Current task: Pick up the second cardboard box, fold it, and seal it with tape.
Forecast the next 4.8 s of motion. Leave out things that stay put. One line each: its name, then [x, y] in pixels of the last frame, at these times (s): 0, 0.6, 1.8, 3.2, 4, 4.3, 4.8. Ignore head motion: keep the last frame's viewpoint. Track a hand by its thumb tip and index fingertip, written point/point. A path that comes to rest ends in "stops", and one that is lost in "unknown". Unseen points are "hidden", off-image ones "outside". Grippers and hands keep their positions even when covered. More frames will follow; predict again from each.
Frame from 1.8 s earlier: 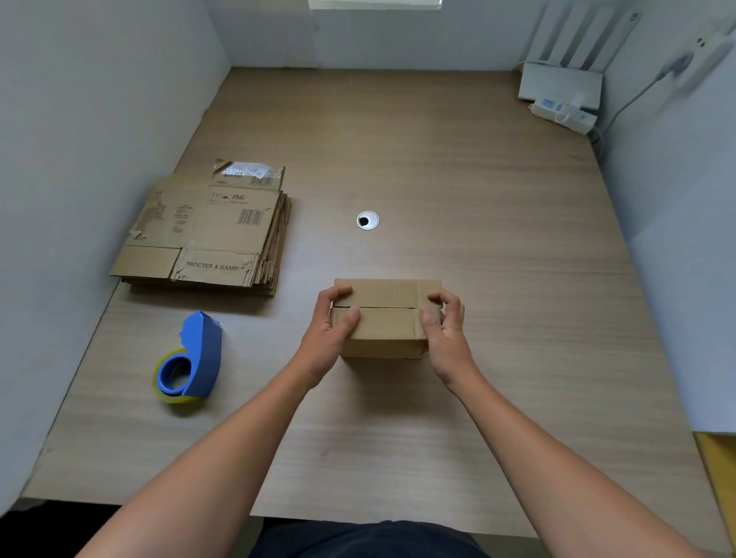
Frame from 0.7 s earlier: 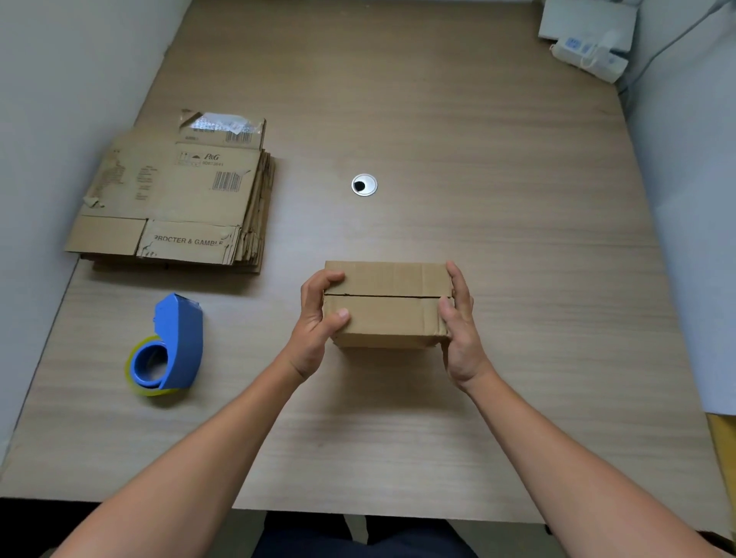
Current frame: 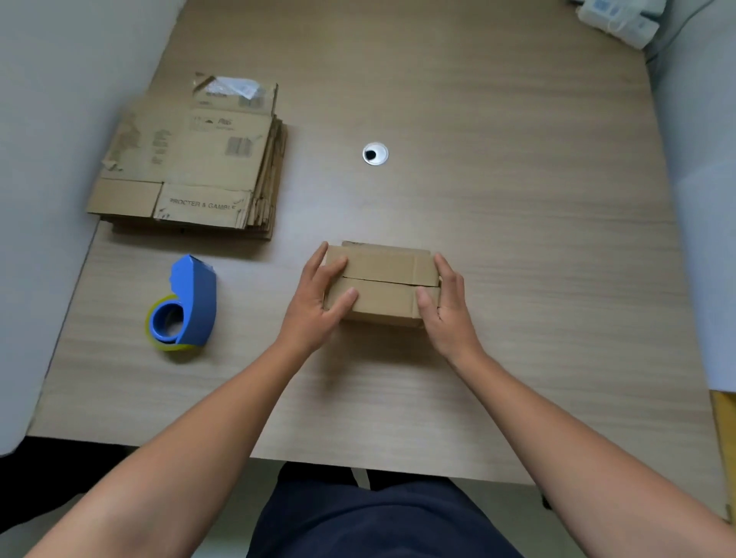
small brown cardboard box: [383, 285] [337, 256] [295, 263] [332, 257] stops
blue tape dispenser with tape roll: [186, 306] [186, 306] [247, 239] [298, 236] stops
left hand: [353, 291]/[346, 262] [318, 263]/[312, 231] [257, 270]/[242, 210] [297, 258]/[310, 212] stops
right hand: [419, 291]/[434, 259] [352, 270]/[361, 225] [315, 272]/[329, 227] [352, 243]/[342, 240] [330, 215]/[310, 208] [323, 214]/[310, 215] [328, 212]/[323, 215]

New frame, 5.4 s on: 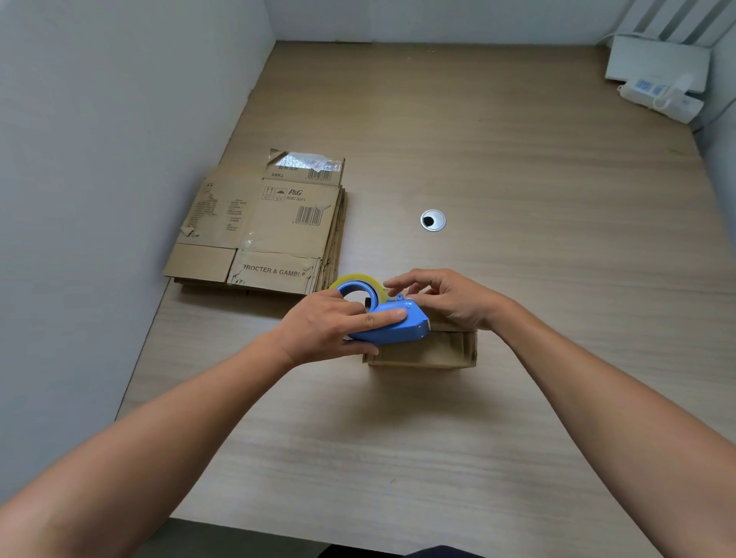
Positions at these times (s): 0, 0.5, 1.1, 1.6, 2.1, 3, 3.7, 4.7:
left hand: [380, 335]/[397, 297] [379, 336]/[396, 301] [378, 334]/[392, 297] [376, 340]/[393, 308] [374, 343]/[392, 313] stops
right hand: [405, 296]/[386, 288] [405, 296]/[388, 296] [405, 297]/[402, 298] [406, 301]/[405, 304] [404, 300]/[386, 300] [408, 307]/[400, 302] [405, 311]/[399, 306] [421, 313]/[421, 312]

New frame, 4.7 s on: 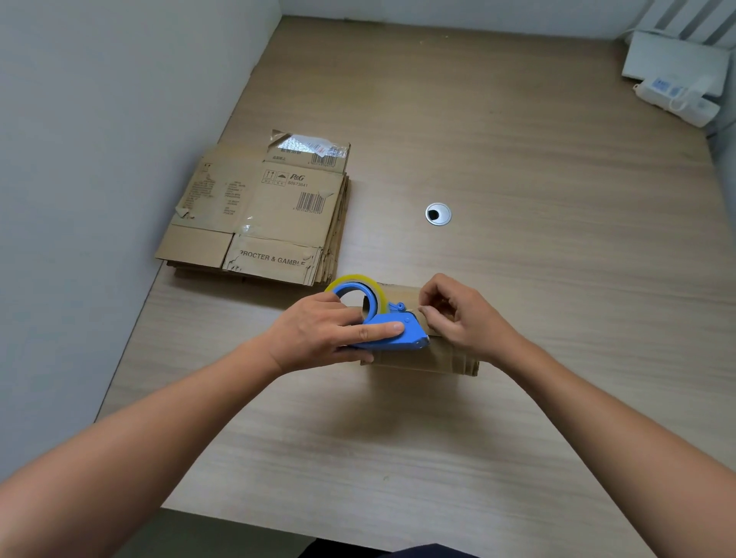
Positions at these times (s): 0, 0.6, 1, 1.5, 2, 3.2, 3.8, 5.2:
left hand: [373, 343]/[395, 313] [374, 341]/[397, 310] [359, 345]/[380, 318] [370, 342]/[391, 313] [369, 346]/[391, 317] [369, 345]/[391, 317] [371, 347]/[397, 325] [367, 353]/[394, 334]
right hand: [425, 310]/[425, 309] [417, 308]/[416, 310] [464, 280]/[464, 284] [418, 299]/[426, 299] [410, 316]/[398, 310] [406, 313]/[403, 314] [390, 319]/[382, 300] [396, 323]/[398, 315]

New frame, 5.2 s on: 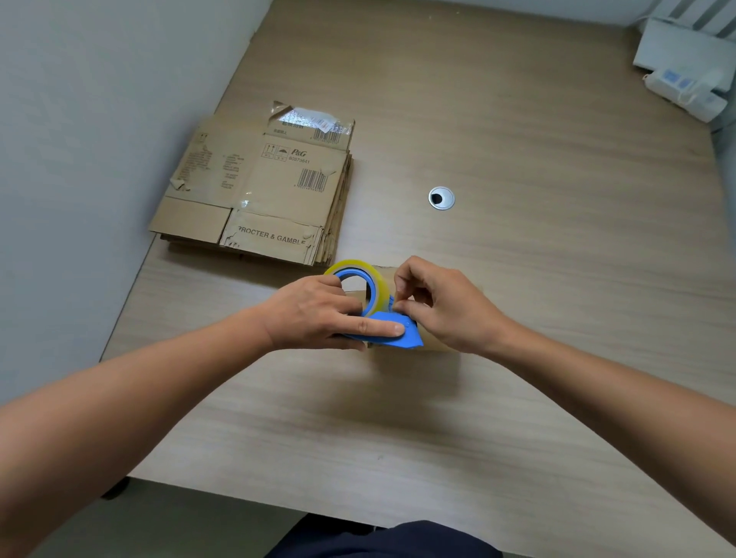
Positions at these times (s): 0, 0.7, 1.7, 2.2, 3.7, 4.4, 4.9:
small brown cardboard box: [428, 345] [428, 345] [428, 345] [428, 345] [447, 312] [444, 312] [432, 315]
blue tape dispenser with tape roll: [376, 313] [381, 312] [378, 307] [383, 305] [388, 303] stops
left hand: [369, 334]/[397, 316] [373, 331]/[403, 312] [372, 325]/[402, 299] [375, 325]/[406, 297] [380, 324]/[412, 293] [380, 324]/[411, 292] [387, 332]/[413, 289]
right hand: [401, 305]/[404, 297] [425, 297]/[418, 292] [478, 310]/[482, 309] [496, 306]/[502, 305] [479, 304]/[492, 319] [493, 300]/[514, 302] [437, 270]/[451, 249]

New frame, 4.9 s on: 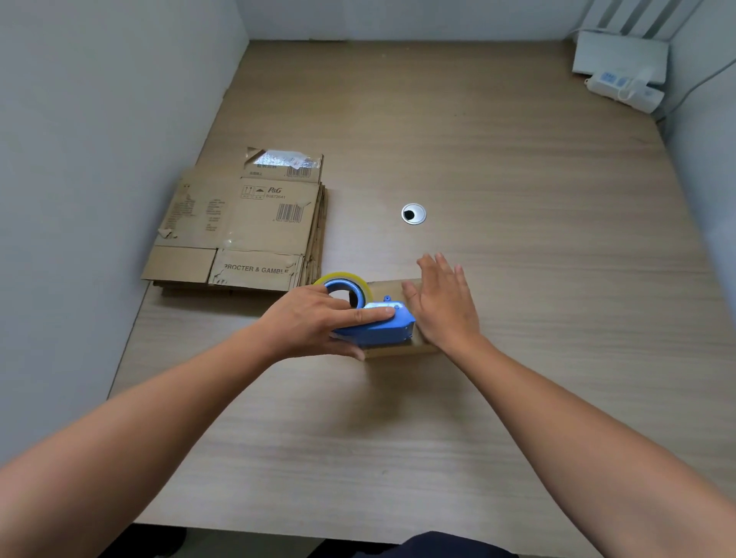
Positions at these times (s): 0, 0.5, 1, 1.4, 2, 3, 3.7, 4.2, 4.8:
small brown cardboard box: [409, 322] [403, 316] [394, 320] [393, 321] [394, 321] [393, 321] [396, 322] [394, 321] [400, 317]
blue tape dispenser with tape roll: [366, 316] [315, 302] [288, 316] [290, 323] [295, 330] [290, 339] [292, 335] [273, 336] [279, 331]
left hand: [367, 343]/[387, 300] [318, 307]/[337, 264] [294, 317]/[310, 283] [297, 326]/[310, 294] [304, 333]/[313, 300] [309, 332]/[311, 308] [312, 328]/[312, 297] [290, 328]/[286, 296] [293, 322]/[287, 290]
right hand: [411, 280]/[423, 259] [404, 281]/[425, 262] [388, 295]/[418, 269] [385, 297]/[415, 266] [370, 303]/[388, 270] [351, 315]/[382, 274] [346, 315]/[382, 275] [348, 319]/[381, 276] [343, 325]/[372, 277]

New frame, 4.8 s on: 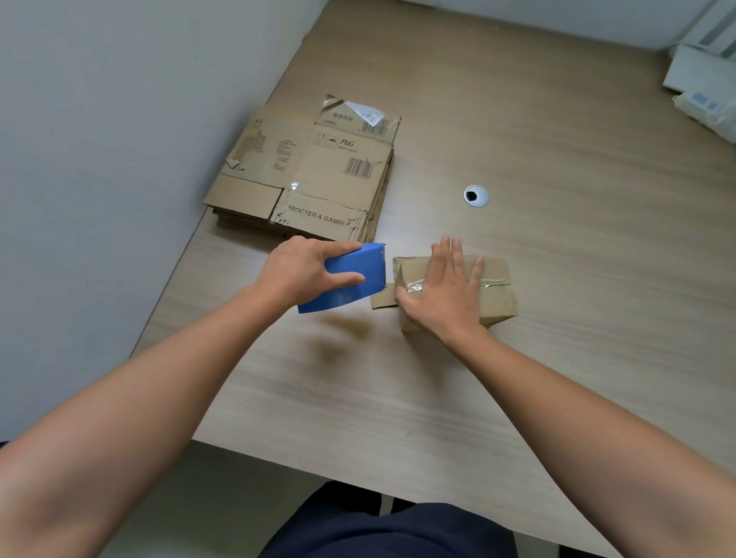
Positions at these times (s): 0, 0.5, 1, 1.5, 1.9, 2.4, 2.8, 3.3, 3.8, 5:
small brown cardboard box: [451, 292] [444, 279] [458, 280] [458, 280] [458, 280] [465, 280] [453, 270] [451, 273] [461, 276] [461, 276]
blue tape dispenser with tape roll: [343, 277] [342, 276] [362, 280] [376, 279] [386, 267] [403, 260] [393, 254] [407, 272] [429, 256] [426, 265]
left hand: [360, 271]/[356, 240] [358, 272]/[357, 237] [378, 278]/[379, 241] [394, 277]/[395, 238] [407, 266]/[403, 226] [420, 258]/[420, 215] [405, 254]/[410, 213] [422, 280]/[423, 236] [434, 258]/[441, 219] [428, 272]/[445, 227]
right hand: [400, 286]/[437, 246] [406, 309]/[437, 251] [480, 288]/[480, 303] [506, 296]/[499, 301] [510, 292]/[500, 281] [491, 294]/[505, 286] [441, 314]/[465, 256] [460, 307]/[456, 252] [474, 255]/[463, 244] [458, 255]/[449, 235]

